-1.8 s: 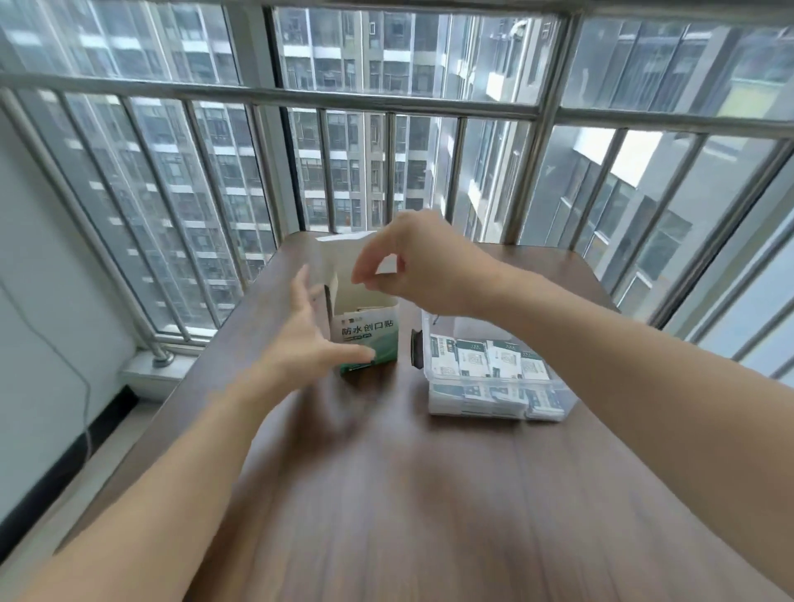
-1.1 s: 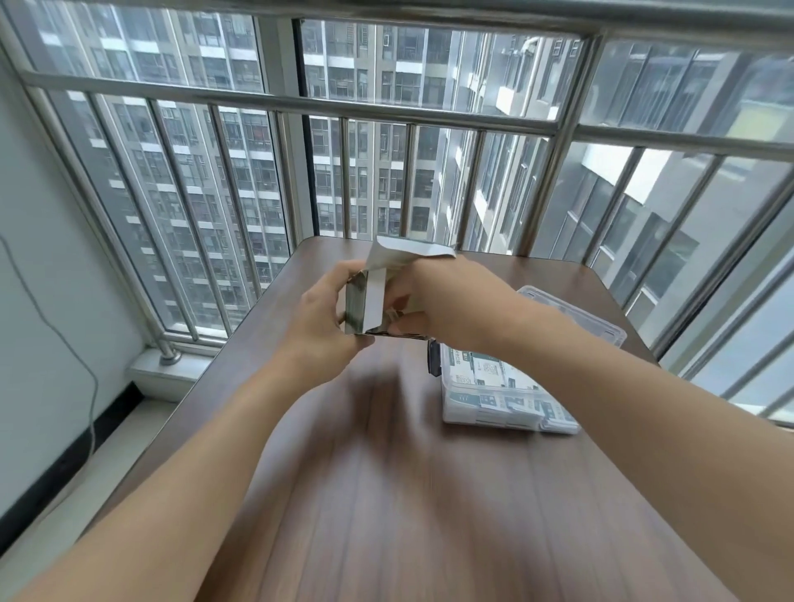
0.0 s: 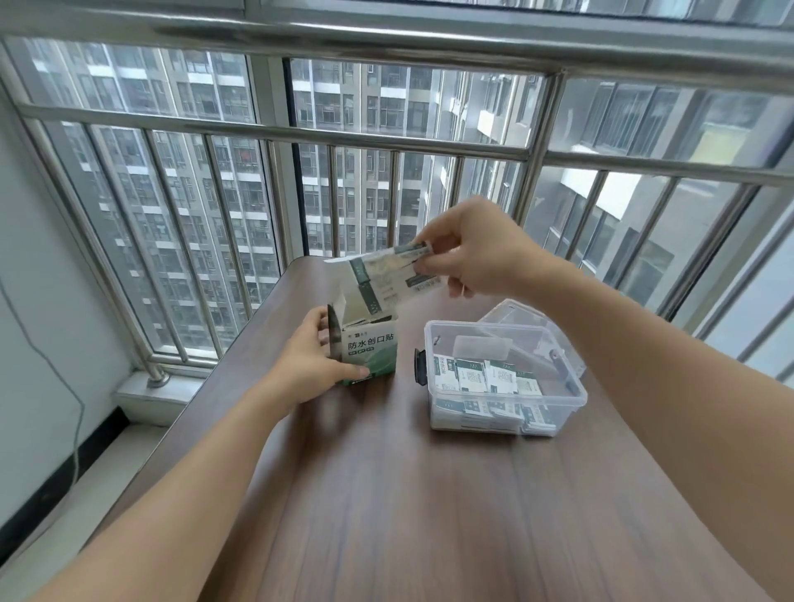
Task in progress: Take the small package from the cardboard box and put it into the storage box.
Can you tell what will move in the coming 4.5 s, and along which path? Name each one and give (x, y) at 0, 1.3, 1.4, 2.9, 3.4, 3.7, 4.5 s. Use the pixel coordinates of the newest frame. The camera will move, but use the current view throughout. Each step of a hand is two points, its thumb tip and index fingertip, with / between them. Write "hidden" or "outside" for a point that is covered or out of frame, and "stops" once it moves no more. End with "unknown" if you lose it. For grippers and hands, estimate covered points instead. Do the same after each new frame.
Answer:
bunch of wrapped bandages: (388, 278) (532, 318) (534, 316) (518, 377) stops
left hand: (368, 381)/(344, 317) (525, 275)/(555, 317) (525, 274)/(556, 314) (515, 373)/(478, 395) stops
right hand: (421, 267)/(414, 257) (546, 285)/(514, 269) (549, 288)/(518, 267) (531, 383)/(497, 359) (532, 394)/(493, 361) (528, 396)/(492, 365) (523, 394)/(489, 364)

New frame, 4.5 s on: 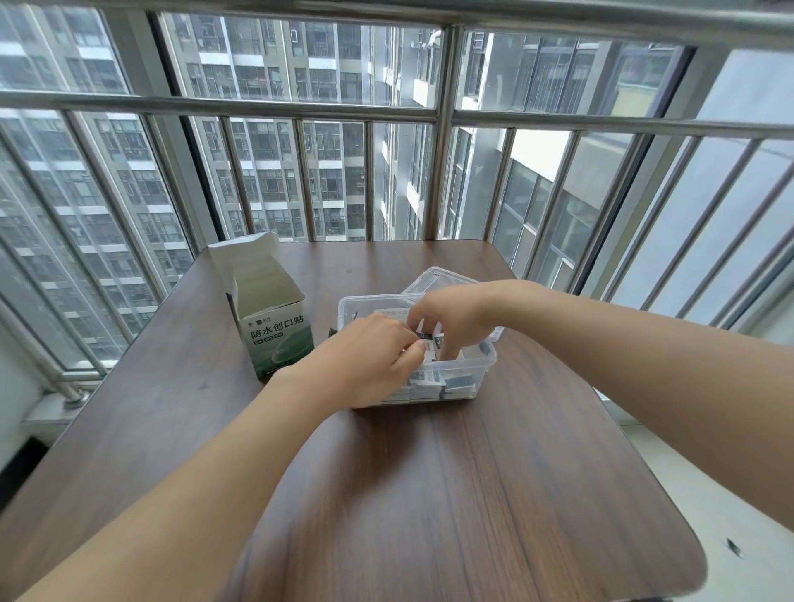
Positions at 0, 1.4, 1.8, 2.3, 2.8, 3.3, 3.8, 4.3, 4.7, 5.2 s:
green and white cardboard bandage box: (269, 315) (269, 315) (264, 300) (255, 277) (275, 285) (285, 303) (277, 313) stops
bunch of wrapped bandages: hidden hidden hidden hidden hidden (270, 283) (317, 268) (369, 324) (406, 307) (413, 308)
left hand: (421, 338)/(397, 366) (255, 306)/(210, 223) (268, 345)/(253, 285) (269, 302)/(253, 246) (278, 339)/(284, 266) (289, 345)/(271, 286) (245, 322)/(223, 269) (418, 362)/(401, 349) (397, 327)/(390, 333) (443, 308)/(444, 309)
right hand: (443, 359)/(410, 334) (322, 269)/(302, 268) (288, 291)/(268, 283) (274, 306)/(254, 295) (279, 310)/(296, 302) (309, 268)/(316, 280) (358, 242)/(349, 247) (373, 302)/(363, 296) (389, 259)/(395, 310) (393, 260)/(389, 274)

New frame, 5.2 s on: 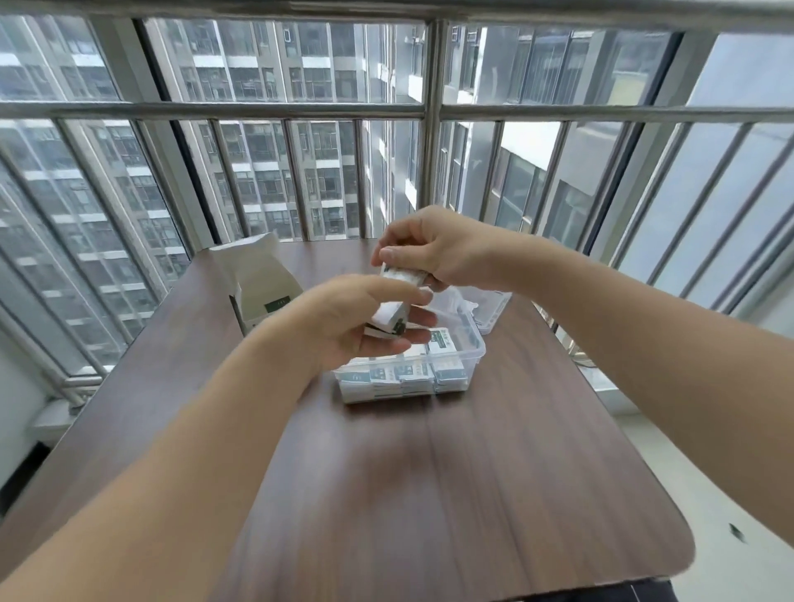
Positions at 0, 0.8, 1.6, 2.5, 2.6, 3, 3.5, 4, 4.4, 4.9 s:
green and white cardboard bandage box: (266, 298) (266, 298) (266, 298) (266, 298) (266, 298) (254, 292) (260, 257) (276, 261) (269, 270) (275, 289)
bunch of wrapped bandages: (396, 302) (397, 256) (440, 330) (441, 339) stops
left hand: (429, 301)/(431, 303) (413, 289)/(408, 272) (394, 333)/(388, 350) (309, 262)/(311, 243) (236, 281)/(190, 220) (249, 323)/(246, 269) (241, 277)/(235, 222) (264, 298)/(260, 227) (275, 322)/(261, 252) (277, 339)/(271, 272)
right hand: (379, 256)/(376, 270) (398, 262)/(381, 254) (439, 318)/(424, 324) (379, 272)/(362, 268) (323, 261)/(308, 261) (304, 291)/(285, 298) (268, 312)/(259, 263) (296, 306)/(301, 289) (310, 294)/(286, 293) (315, 273)/(289, 295)

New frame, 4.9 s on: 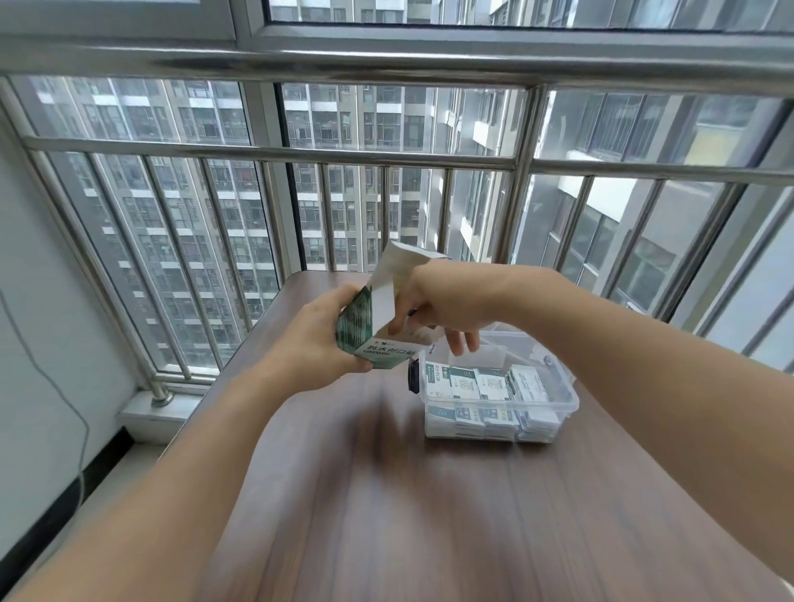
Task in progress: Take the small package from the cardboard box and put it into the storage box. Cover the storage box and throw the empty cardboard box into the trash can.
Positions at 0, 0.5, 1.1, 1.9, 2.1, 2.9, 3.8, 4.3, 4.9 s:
green and white cardboard bandage box: (380, 319) (344, 345) stops
clear plastic lid: (531, 350) (531, 350) (531, 350) (531, 350) (531, 350) (531, 350) (518, 280) (484, 355) (492, 364)
small wrapped bandage pack: hidden (444, 297) (523, 352) (537, 384) (535, 387) (535, 386) (535, 386) hidden hidden
left hand: (373, 366)/(375, 303) (342, 392)/(332, 332) (497, 385)/(471, 366) (528, 412)/(467, 401) (528, 414)/(474, 395) (529, 403)/(481, 387) (422, 323)/(423, 342) (403, 312)/(433, 345) (422, 352)/(425, 350)
right hand: (418, 308)/(390, 326) (463, 267)/(457, 269) (511, 318)/(500, 329) (527, 376)/(504, 366) (531, 385)/(496, 361) (516, 320)/(512, 312) (543, 330)/(538, 291) (528, 403)/(506, 323) (540, 413)/(510, 333)

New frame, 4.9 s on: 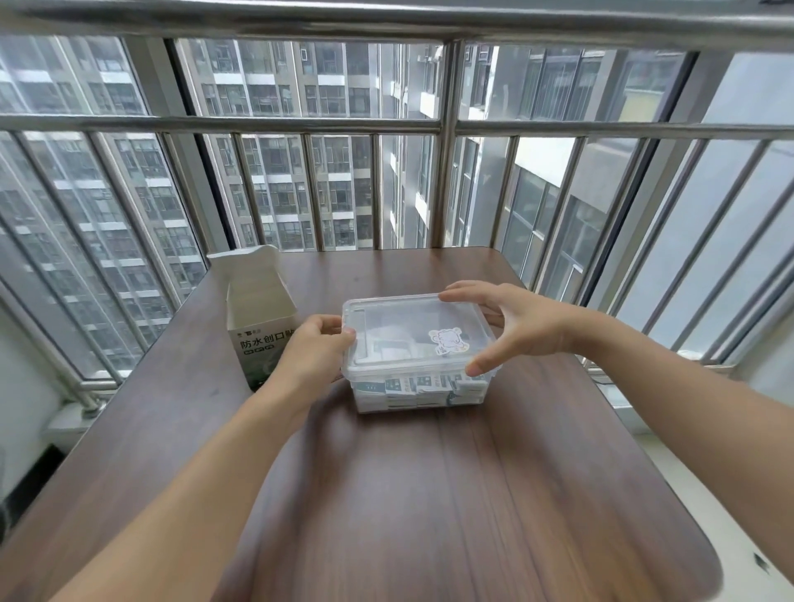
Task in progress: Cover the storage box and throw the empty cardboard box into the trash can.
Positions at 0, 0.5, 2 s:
green and white cardboard bandage box: (261, 325) (261, 325) outside
left hand: (349, 328)/(352, 324) (350, 328)/(350, 349) outside
right hand: (463, 375)/(437, 299) (461, 320)/(473, 330) outside

